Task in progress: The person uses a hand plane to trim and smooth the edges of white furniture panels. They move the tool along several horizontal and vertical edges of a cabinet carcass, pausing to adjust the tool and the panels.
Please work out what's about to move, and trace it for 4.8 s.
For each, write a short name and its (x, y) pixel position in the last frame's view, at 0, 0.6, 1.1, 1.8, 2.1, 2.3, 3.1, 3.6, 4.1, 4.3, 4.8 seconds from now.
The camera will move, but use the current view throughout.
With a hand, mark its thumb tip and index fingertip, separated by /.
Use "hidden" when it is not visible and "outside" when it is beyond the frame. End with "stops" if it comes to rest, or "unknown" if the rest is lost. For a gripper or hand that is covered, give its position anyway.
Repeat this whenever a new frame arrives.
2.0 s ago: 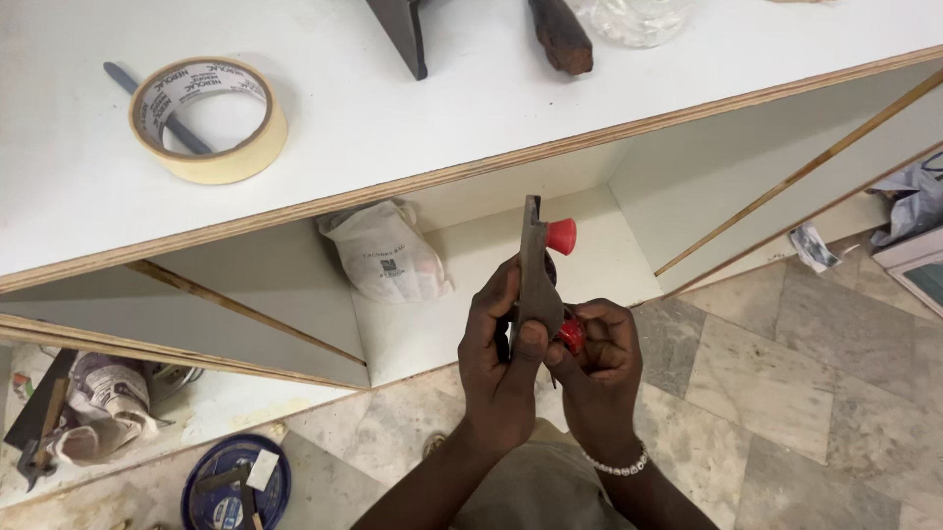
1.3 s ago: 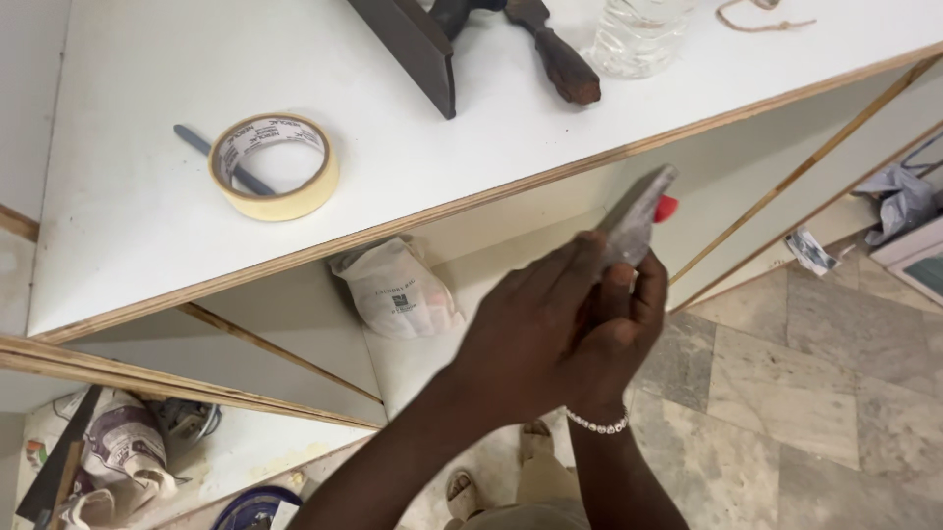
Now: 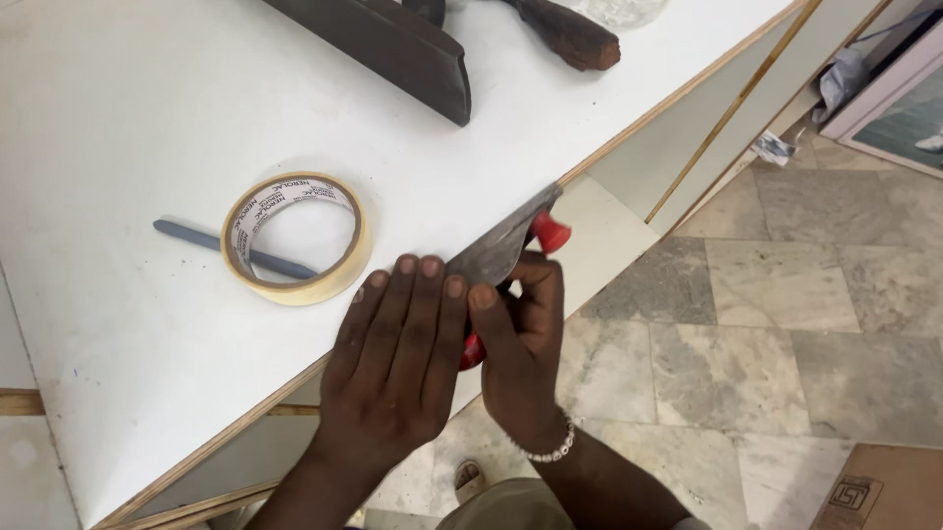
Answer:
small metal hand plane with red knob: (486, 265) (572, 222) (527, 245) (599, 186) (675, 132) (610, 179) (781, 56) (649, 149) (690, 108) (679, 132) (700, 125)
left hand: (453, 317)/(450, 271) (560, 276)/(550, 229) (520, 285)/(513, 249) (598, 241)/(597, 200) (671, 178)/(675, 138) (612, 217)/(619, 188) (804, 93)/(815, 61) (663, 169)/(664, 135) (694, 155)/(694, 117) (691, 179)/(697, 137) (720, 142)/(730, 107)
right hand: (484, 290)/(493, 273) (560, 246)/(567, 234) (534, 266)/(538, 262) (634, 208)/(615, 197) (678, 158)/(675, 143) (643, 186)/(629, 182) (806, 90)/(769, 77) (671, 166)/(647, 165) (710, 138)/(694, 134) (715, 160)/(693, 134) (697, 156)/(688, 135)

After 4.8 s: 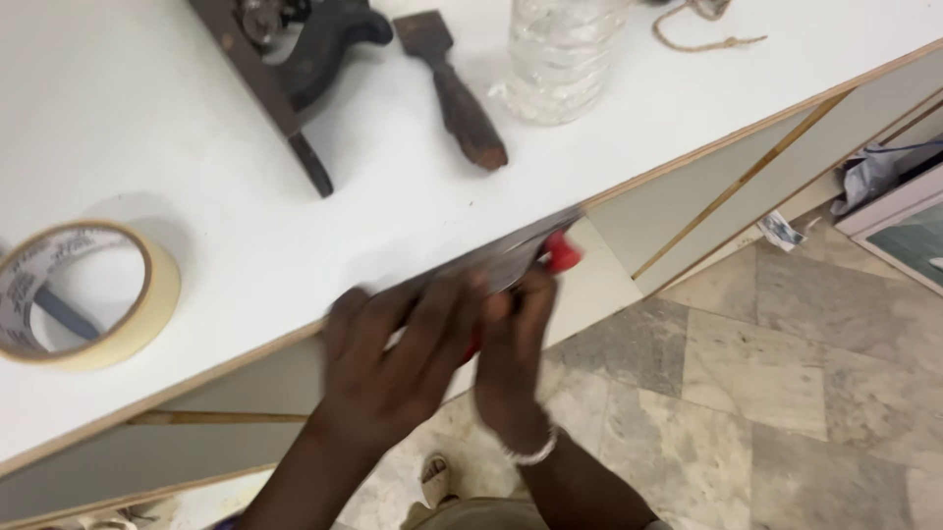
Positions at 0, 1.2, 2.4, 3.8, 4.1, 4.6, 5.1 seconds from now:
small metal hand plane with red knob: (483, 271) (699, 186) (697, 201) (716, 190) (788, 153) (813, 149) (662, 213)
left hand: (471, 304)/(473, 275) (676, 239)/(691, 207) (722, 230)/(731, 191) (719, 219)/(728, 190) (779, 194)/(803, 162) (817, 197)/(838, 162) (686, 240)/(684, 210)
right hand: (493, 297)/(506, 267) (681, 246)/(679, 211) (693, 225)/(686, 207) (724, 218)/(706, 190) (781, 189)/(766, 155) (779, 206)/(753, 174) (674, 233)/(662, 199)

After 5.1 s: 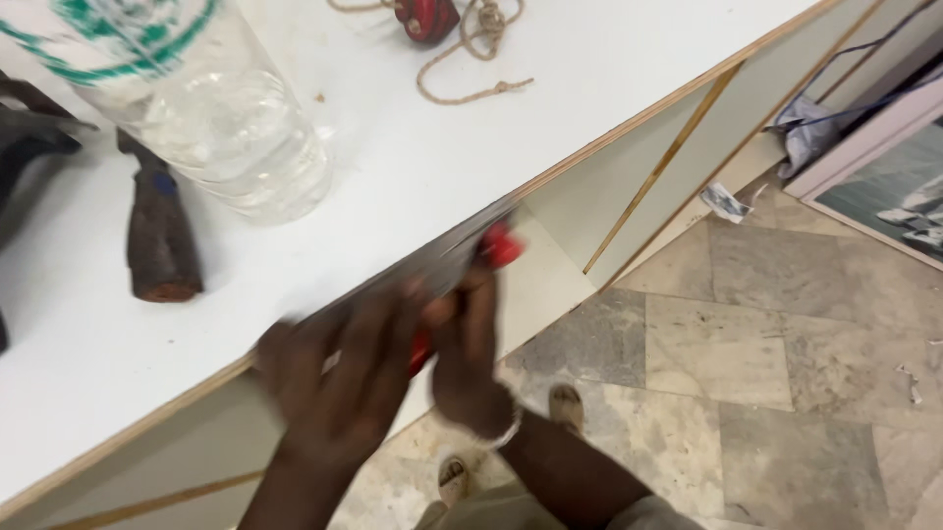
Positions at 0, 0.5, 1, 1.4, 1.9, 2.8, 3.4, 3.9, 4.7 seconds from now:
small metal hand plane with red knob: (421, 277) (522, 237) (571, 208) (591, 183) (588, 181) (665, 168) (660, 177) (648, 168) (553, 229)
left hand: (422, 318)/(406, 286) (521, 272)/(524, 228) (583, 235)/(584, 201) (602, 215)/(606, 173) (592, 222)/(594, 170) (657, 235)/(666, 183) (670, 206)/(679, 163) (673, 195)/(683, 151) (561, 261)/(557, 232)
right hand: (454, 293)/(459, 246) (538, 275)/(525, 229) (584, 245)/(580, 205) (598, 217)/(617, 174) (594, 211)/(597, 177) (680, 201)/(671, 166) (674, 203)/(664, 160) (653, 191)/(650, 157) (566, 252)/(550, 232)

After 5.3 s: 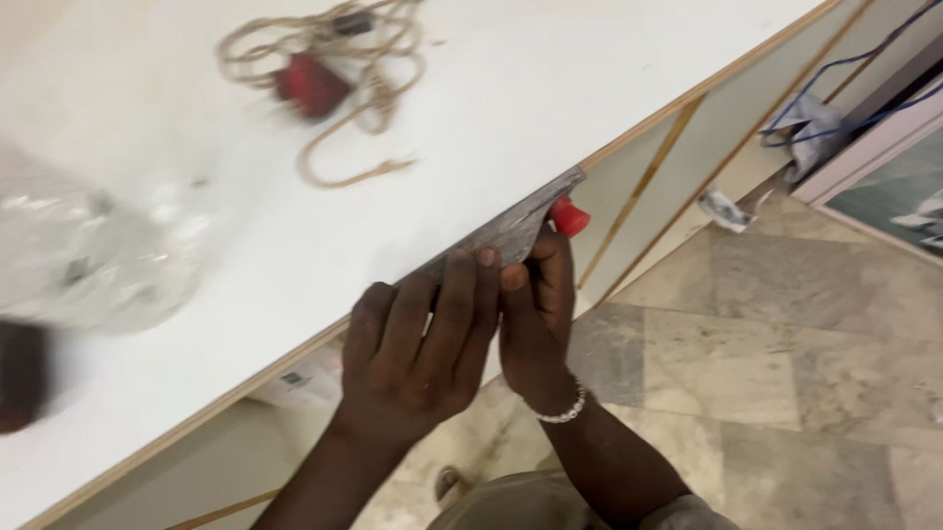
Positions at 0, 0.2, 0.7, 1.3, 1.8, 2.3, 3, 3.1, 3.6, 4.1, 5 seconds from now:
small metal hand plane with red knob: (498, 241) (591, 191) (678, 142) (825, 54) (838, 27) (766, 88) (619, 333) (563, 369) (471, 412) (484, 396) (494, 394)
left hand: (467, 283)/(474, 247) (580, 224)/(588, 186) (692, 174)/(700, 131) (822, 83)/(830, 57) (850, 60)/(863, 23) (785, 143)/(806, 97) (608, 373)/(568, 302) (555, 383)/(524, 327) (444, 404)/(477, 389) (466, 418)/(477, 395) (468, 406)/(486, 398)
right hand: (514, 270)/(503, 255) (599, 221)/(582, 207) (675, 170)/(666, 143) (833, 87)/(798, 82) (858, 58)/(825, 53) (782, 105)/(747, 92) (642, 300)/(626, 286) (580, 345)/(571, 330) (497, 471)/(517, 418) (512, 442)/(545, 391) (518, 439)/(555, 381)

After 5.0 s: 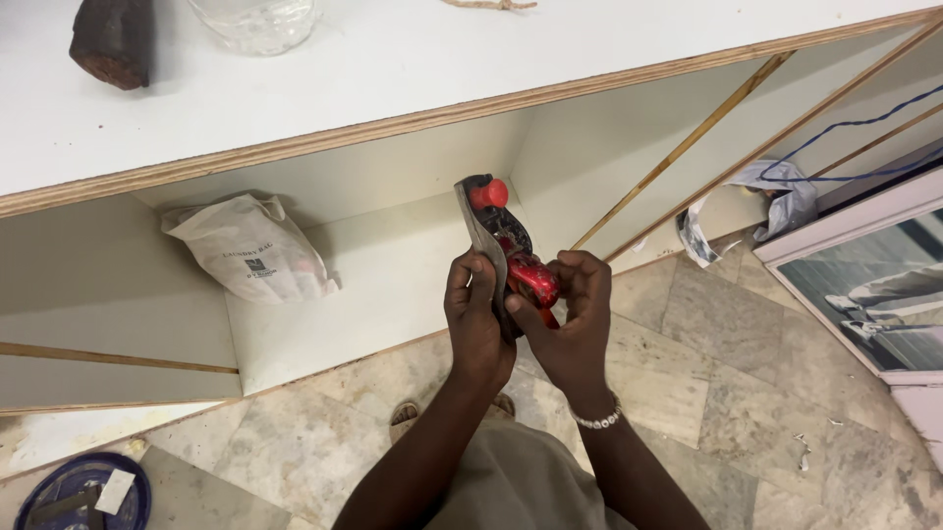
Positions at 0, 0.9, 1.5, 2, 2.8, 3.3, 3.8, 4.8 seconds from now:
small metal hand plane with red knob: (504, 256) (496, 255) (504, 264) (505, 265) (511, 268) (513, 270) (529, 268) (569, 271)
left hand: (477, 261)/(494, 262) (467, 271)/(486, 259) (473, 274)/(496, 271) (473, 275)/(494, 275) (477, 276)/(498, 276) (486, 284)/(502, 281) (515, 296)/(516, 267) (587, 317)/(497, 238)
right hand: (513, 298)/(562, 256) (518, 315)/(564, 273) (518, 322)/(571, 279) (518, 320)/(570, 273) (518, 328)/(567, 278) (522, 317)/(570, 276) (538, 334)/(580, 289) (568, 320)/(576, 265)

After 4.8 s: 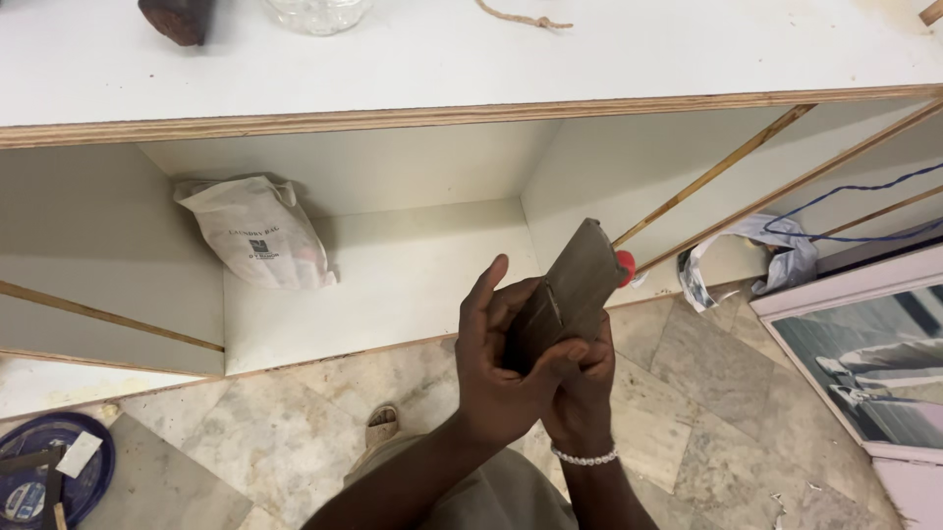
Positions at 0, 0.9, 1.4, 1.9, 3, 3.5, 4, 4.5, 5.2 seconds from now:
small metal hand plane with red knob: (563, 302) (456, 293) (381, 340) (373, 431) outside outside outside outside outside
left hand: (575, 349)/(496, 262) (454, 319)/(416, 260) (373, 366)/(361, 311) (364, 520)/(338, 433) outside outside outside outside outside
right hand: (557, 349)/(571, 296) (468, 355)/(497, 301) (391, 396)/(431, 361) (399, 436)/(400, 421) outside outside outside outside outside

